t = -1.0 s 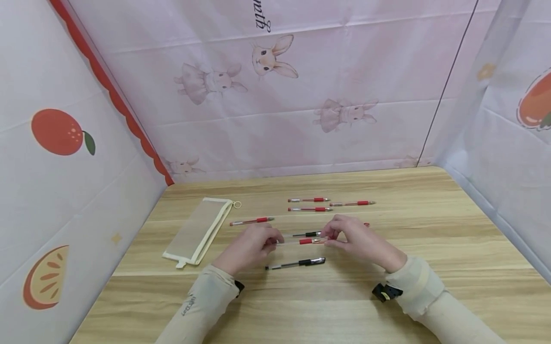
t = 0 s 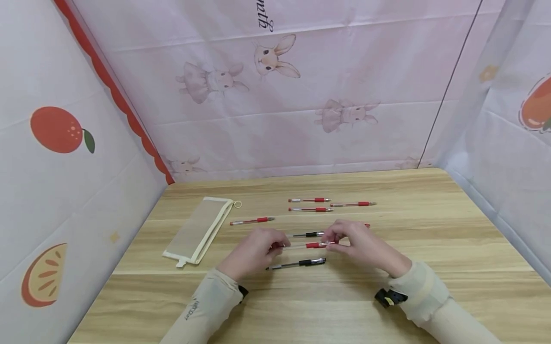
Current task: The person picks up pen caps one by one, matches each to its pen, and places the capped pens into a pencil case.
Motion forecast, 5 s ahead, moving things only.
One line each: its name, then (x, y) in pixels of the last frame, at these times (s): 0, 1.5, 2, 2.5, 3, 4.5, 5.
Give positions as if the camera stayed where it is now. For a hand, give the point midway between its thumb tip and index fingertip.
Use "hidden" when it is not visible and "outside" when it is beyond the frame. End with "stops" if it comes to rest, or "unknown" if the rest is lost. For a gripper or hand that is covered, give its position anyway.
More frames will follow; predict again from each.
red gel pen: (302, 246) (303, 246) (298, 248) (283, 249) (275, 247) (272, 253) (273, 252)
clear pen cap with red clip: (325, 245) (325, 245) (320, 248) (305, 248) (296, 247) (295, 254) (295, 254)
left hand: (282, 248) (284, 248) (284, 251) (269, 249) (262, 249) (253, 244) (247, 233)
right hand: (320, 246) (319, 246) (318, 247) (327, 239) (346, 234) (362, 235) (368, 237)

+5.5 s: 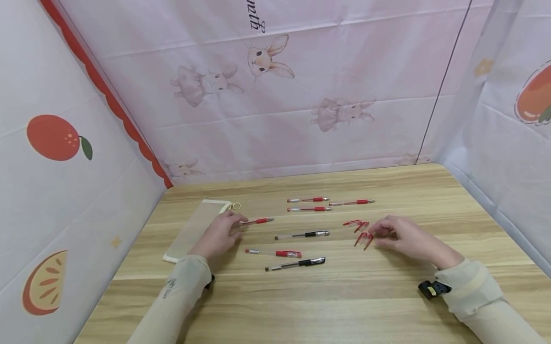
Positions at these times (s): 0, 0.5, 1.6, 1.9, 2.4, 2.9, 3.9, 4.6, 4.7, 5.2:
red gel pen: (252, 222) (253, 221) (251, 225) (252, 227) (253, 229) (254, 228) (271, 234) (284, 237) (286, 237) (291, 241)
clear pen cap with red clip: (368, 244) (368, 244) (369, 245) (369, 246) (367, 246) (365, 245) (351, 240) (338, 238) (336, 238) (329, 240)
left hand: (241, 228) (237, 225) (237, 230) (236, 233) (236, 233) (238, 233) (253, 238) (265, 241) (266, 241) (273, 243)
right hand: (366, 238) (365, 239) (367, 242) (368, 243) (369, 246) (369, 245) (354, 240) (341, 238) (339, 238) (333, 240)

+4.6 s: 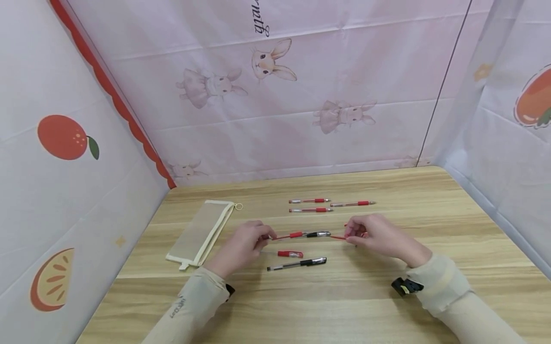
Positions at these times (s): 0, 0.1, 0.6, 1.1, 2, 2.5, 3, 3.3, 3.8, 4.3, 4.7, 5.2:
red gel pen: (286, 236) (288, 236) (293, 240) (299, 242) (300, 240) (299, 240) (297, 240) (296, 244) (293, 244) (291, 238) (286, 236) (270, 231)
clear pen cap with red clip: (339, 238) (338, 238) (330, 239) (327, 241) (323, 237) (319, 235) (318, 234) (315, 237) (314, 238) (313, 234) (309, 236) (290, 228)
left hand: (267, 240) (268, 240) (275, 243) (280, 243) (288, 243) (290, 243) (290, 243) (289, 247) (287, 247) (283, 241) (278, 238) (263, 235)
right hand: (342, 238) (340, 239) (335, 240) (332, 242) (320, 238) (316, 236) (314, 236) (312, 238) (309, 240) (308, 236) (310, 237) (327, 234)

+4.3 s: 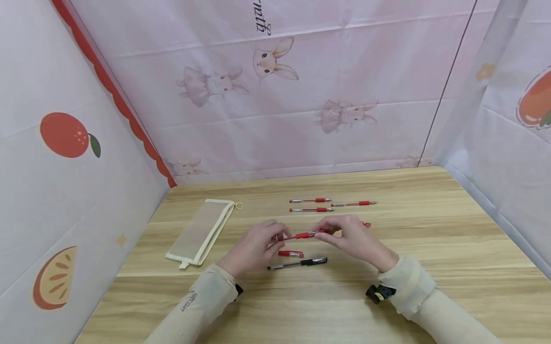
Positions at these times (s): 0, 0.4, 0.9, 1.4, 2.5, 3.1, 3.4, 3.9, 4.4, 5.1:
red gel pen: (292, 238) (288, 235) (271, 230) (262, 230) (259, 230) (259, 230) (265, 229) stops
clear pen cap with red clip: (314, 234) (310, 235) (291, 227) (280, 225) (276, 228) stops
left hand: (284, 241) (278, 238) (263, 235) (253, 234) (248, 232) (247, 233) (250, 233) (258, 222) (267, 213) (286, 207)
right hand: (309, 236) (311, 237) (328, 233) (345, 231) (363, 229) (366, 230) (368, 230) (370, 231) (370, 234) (367, 236)

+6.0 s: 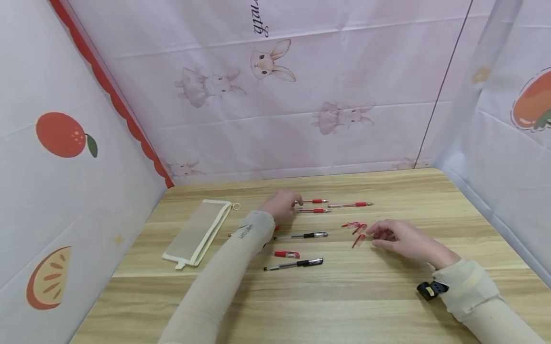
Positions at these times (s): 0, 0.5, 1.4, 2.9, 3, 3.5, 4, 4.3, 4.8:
red gel pen: (308, 211) (309, 210) (308, 211) (296, 216) (295, 217) (291, 220) (295, 230) (300, 233) (305, 238)
clear pen cap with red clip: (357, 241) (357, 241) (357, 241) (359, 245) (359, 245) (356, 239) (352, 231) (344, 231) (336, 233)
left hand: (296, 209) (298, 211) (296, 213) (283, 217) (281, 218) (279, 224) (280, 233) (284, 236) (290, 240)
right hand: (364, 239) (365, 239) (366, 239) (361, 246) (361, 246) (358, 242) (353, 233) (348, 233) (340, 235)

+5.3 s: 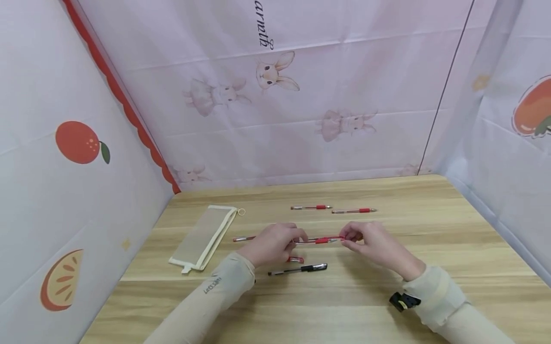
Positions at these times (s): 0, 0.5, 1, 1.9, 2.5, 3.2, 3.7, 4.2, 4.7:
red gel pen: (312, 242) (314, 242) (313, 242) (315, 238) (308, 230) (302, 228) stops
clear pen cap with red clip: (337, 238) (337, 238) (337, 238) (337, 234) (330, 226) (321, 224) stops
left hand: (296, 243) (302, 246) (303, 244) (305, 241) (299, 234) (291, 229) (295, 228) (295, 227) (294, 220)
right hand: (337, 240) (333, 241) (332, 242) (332, 238) (341, 235) (351, 235) (357, 236) (361, 236) (366, 234)

